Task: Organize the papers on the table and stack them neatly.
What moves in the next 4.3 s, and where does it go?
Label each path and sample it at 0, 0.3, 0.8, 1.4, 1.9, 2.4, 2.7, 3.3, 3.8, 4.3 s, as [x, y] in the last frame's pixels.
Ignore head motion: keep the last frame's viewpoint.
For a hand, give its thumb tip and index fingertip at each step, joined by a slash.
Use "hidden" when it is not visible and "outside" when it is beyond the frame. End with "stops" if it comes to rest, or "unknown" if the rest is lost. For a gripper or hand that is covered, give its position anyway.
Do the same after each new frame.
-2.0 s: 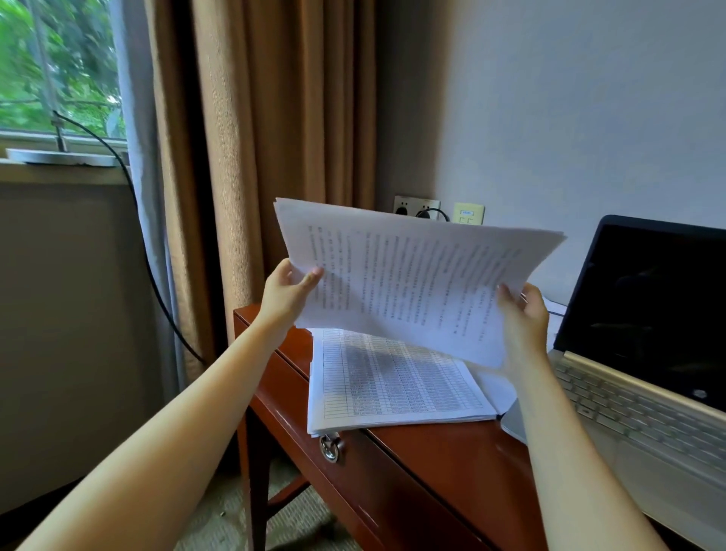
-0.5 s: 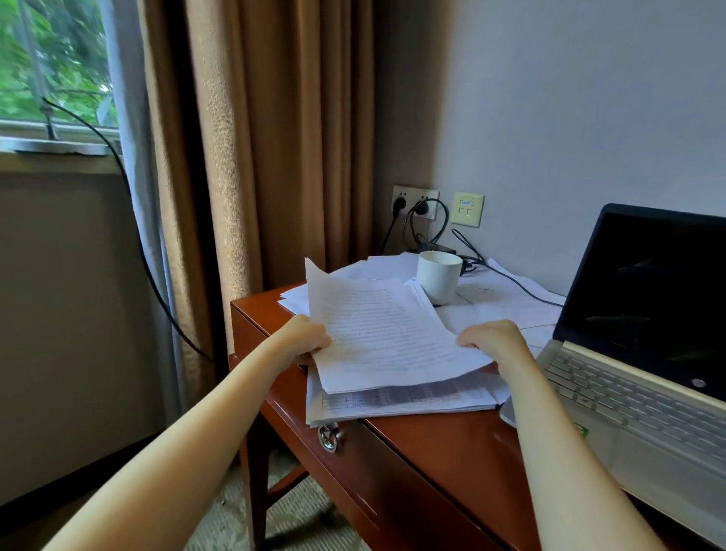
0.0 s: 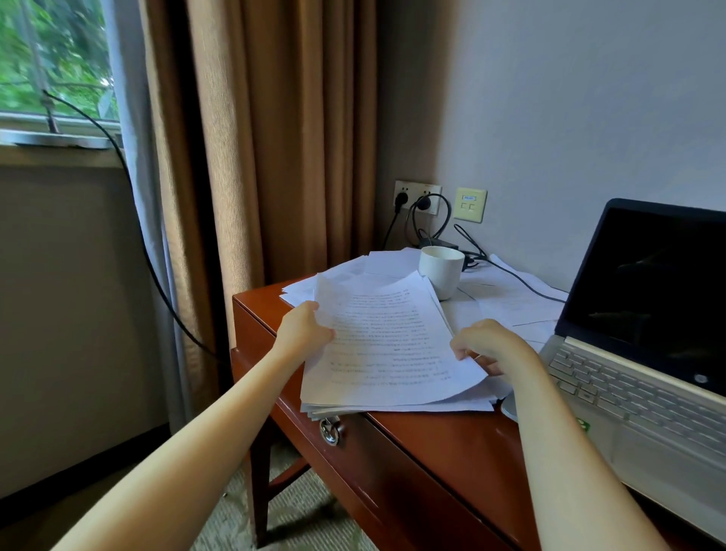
white sheets with printed text: [383, 344] [375, 330] [374, 327] [380, 353] [389, 353] [361, 343] [340, 354] [288, 336] [300, 335] [279, 322]
thick stack of white papers: [414, 406] [414, 406] [394, 392] [387, 368] [384, 364] [353, 355] [323, 365] [273, 342] [292, 344] [273, 331]
left hand: [332, 326]/[317, 299] [296, 320]/[297, 305] [294, 327]/[300, 308] [303, 321]/[301, 307] [322, 330]/[308, 304] [297, 331]/[271, 336] [276, 342]/[275, 328] [223, 349]/[227, 332] [243, 355]/[249, 333] [214, 349]/[226, 341]
right hand: [464, 358]/[463, 350] [457, 344]/[455, 348] [452, 344]/[458, 348] [449, 334]/[441, 327] [431, 336]/[445, 319] [414, 342]/[413, 323] [400, 325]/[396, 330] [395, 375]/[393, 331] [388, 370]/[381, 349] [391, 379]/[396, 327]

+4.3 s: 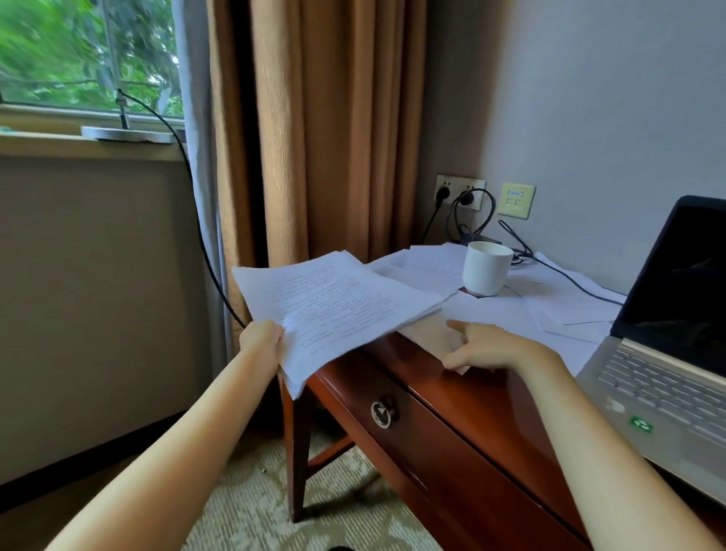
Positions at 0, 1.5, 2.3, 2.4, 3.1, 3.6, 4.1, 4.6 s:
thick stack of white papers: [334, 316] [388, 379] [365, 345] [365, 344] [384, 365] [390, 354] [397, 328] [397, 324]
white sheet with printed form: [465, 324] [365, 323] [369, 337] [370, 337] [387, 360] hidden hidden hidden
white sheets with gray printed band: [414, 275] [414, 275] [387, 268] [387, 266] [369, 288] [382, 316] [400, 320] [394, 315]
blank white sheets: [544, 341] [544, 341] [544, 341] [544, 341] [544, 341] [544, 341] [511, 317] [525, 312]
left hand: [273, 331]/[283, 324] [326, 299]/[335, 309] [333, 333]/[322, 306] [333, 334]/[324, 309] [351, 319]/[334, 299] [312, 294]/[326, 305] [353, 321]/[314, 292] [422, 321]/[420, 287]
right hand: [443, 368]/[445, 320] [402, 360]/[382, 354] [424, 309]/[413, 277] [432, 310]/[418, 303] [447, 332]/[432, 335] [496, 333]/[471, 337] [500, 361]/[493, 300] [551, 334]/[549, 340]

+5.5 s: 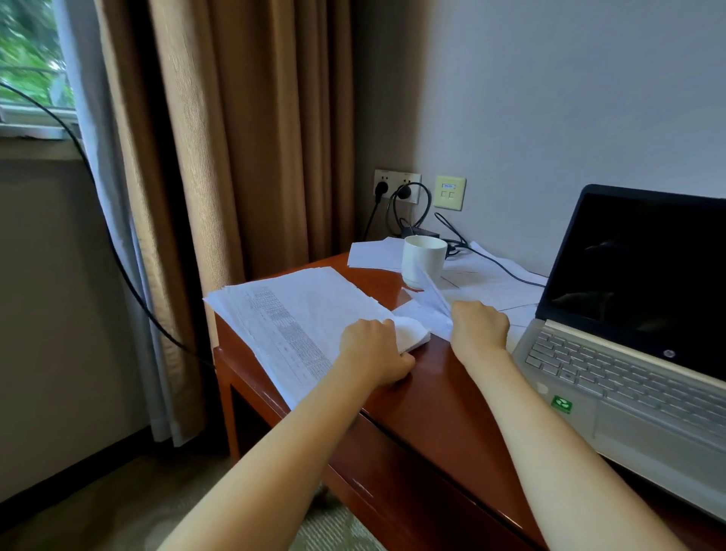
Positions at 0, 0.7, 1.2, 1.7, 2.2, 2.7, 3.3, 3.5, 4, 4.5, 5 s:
thick stack of white papers: [312, 324] [316, 324] [345, 329] [345, 329] [345, 329] [345, 329] [345, 329] [345, 329] [345, 329] [345, 329] [335, 347]
white sheets with gray printed band: [306, 318] [313, 322] [345, 326] [345, 326] [345, 326] [345, 326] [345, 326] [345, 326] [345, 326] [345, 326] hidden
blank white sheets: [442, 307] [439, 310] [438, 302] [457, 308] [448, 295] [446, 272] [368, 296] [366, 323] [364, 342] [370, 297] [344, 324]
left hand: [402, 344]/[384, 321] [412, 340]/[394, 318] [483, 307]/[485, 325] [469, 322]/[463, 319] [441, 290]/[436, 284] [426, 254]/[425, 254] [301, 288]/[300, 290] [290, 327]/[289, 316] [280, 322]/[268, 326] [237, 289]/[229, 295] [277, 346]/[279, 334]
right hand: [474, 325]/[460, 316] [465, 323]/[448, 300] [482, 328]/[478, 304] [483, 361]/[511, 301] [491, 362]/[513, 289] [492, 362]/[512, 298] [478, 312]/[493, 302] [496, 296]/[481, 306] [471, 335]/[467, 332] [430, 333]/[434, 324] [390, 356]/[383, 338]

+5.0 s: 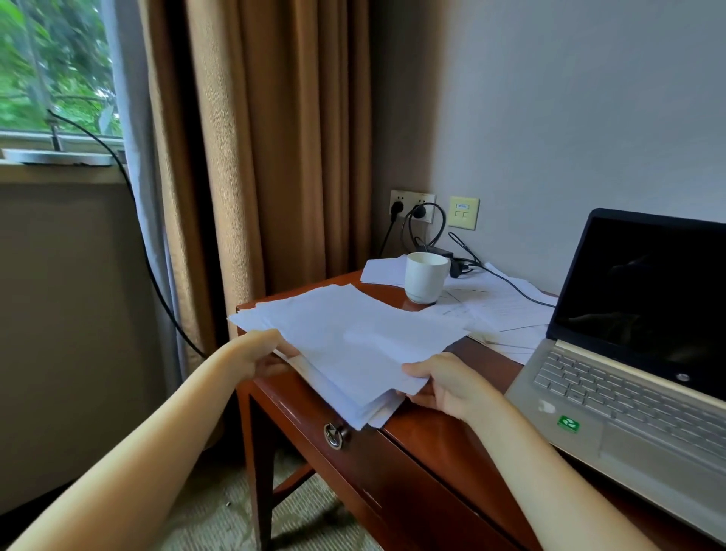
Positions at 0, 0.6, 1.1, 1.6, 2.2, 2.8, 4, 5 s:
thick stack of white papers: [346, 358] [357, 348] [378, 328] [408, 258] [404, 276] [399, 215] [400, 223] [393, 238]
blank white sheets: [357, 339] [366, 340] [382, 327] [409, 264] [405, 293] [401, 238] [404, 255] [397, 260]
left hand: [293, 358]/[296, 346] [317, 342]/[318, 336] [328, 349]/[331, 340] [319, 266]/[314, 253] [336, 255]/[313, 230] [355, 240]/[353, 233] [368, 160]/[355, 165] [323, 265]/[318, 262]
right hand: [399, 370]/[393, 352] [418, 366]/[424, 358] [450, 350]/[453, 344] [490, 292]/[495, 274] [481, 273]/[486, 271] [450, 287]/[442, 282] [462, 174]/[473, 174] [477, 256]/[476, 249]

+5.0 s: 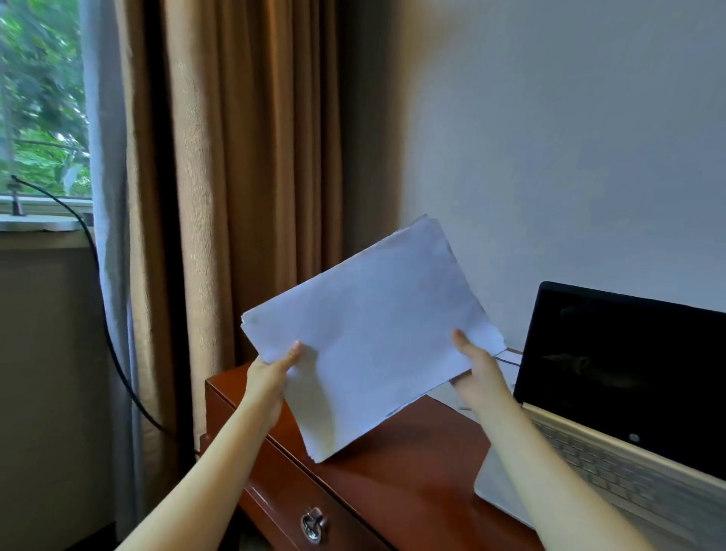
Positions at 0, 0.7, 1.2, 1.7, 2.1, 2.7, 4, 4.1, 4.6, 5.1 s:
thick stack of white papers: [372, 335] [371, 361] [368, 359] [368, 349] [355, 396] [346, 410] [326, 391] stops
blank white sheets: [372, 335] [371, 361] [368, 359] [368, 349] [355, 396] [346, 410] [326, 391] stops
white text sheets with red marks: [481, 374] [481, 374] [481, 374] [481, 374] [481, 374] [481, 374] [473, 351] [473, 348] [478, 354] [489, 341]
left hand: [301, 342]/[295, 337] [310, 332]/[296, 314] [304, 341]/[297, 324] [277, 334]/[276, 340] [315, 392]/[293, 380] [301, 402]/[266, 361] [448, 382]/[445, 390] [457, 384]/[460, 390] [468, 378]/[457, 382] [476, 338]/[471, 332]
right hand: [446, 331]/[444, 322] [441, 344]/[434, 324] [430, 360]/[427, 344] [423, 361]/[427, 366] [389, 412]/[394, 410] [392, 428]/[417, 431] [478, 387]/[478, 383] [482, 383]/[486, 386] [474, 391]/[483, 393] [484, 372]/[487, 334]

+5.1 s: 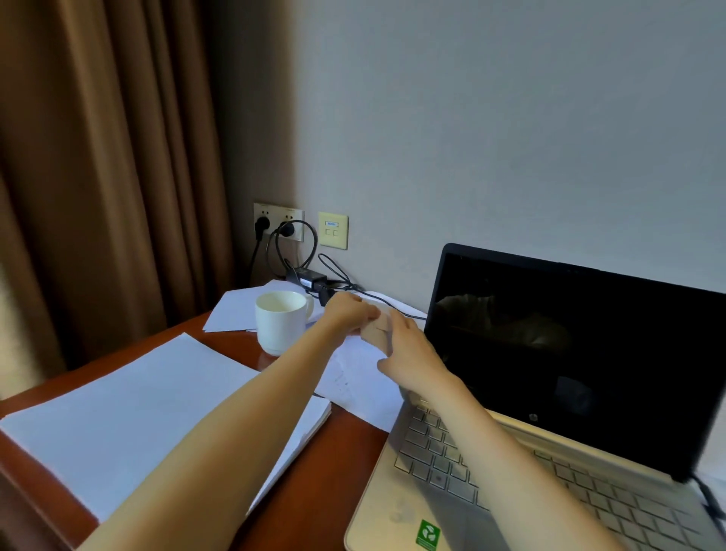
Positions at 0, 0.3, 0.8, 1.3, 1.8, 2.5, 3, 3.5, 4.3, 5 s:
white text sheets with red marks: [380, 324] [383, 316] [392, 313] [386, 299] [375, 277] [294, 347] [240, 402] [272, 434] [252, 417] [208, 371]
left hand: [373, 314]/[365, 309] [366, 300]/[364, 298] [358, 283]/[356, 283] [355, 263]/[355, 263] [334, 235]/[340, 234] [218, 335]/[231, 345] [164, 421]/[172, 433] [107, 395]/[152, 422] [127, 422]/[132, 399] [113, 359]/[103, 337]
right hand: [379, 357]/[385, 309] [381, 365]/[406, 303] [391, 382]/[409, 322] [393, 339]/[395, 330] [369, 313]/[373, 333] [395, 350]/[368, 364] [337, 426]/[327, 416] [380, 372]/[385, 360] [342, 362]/[394, 340] [316, 347]/[331, 317]

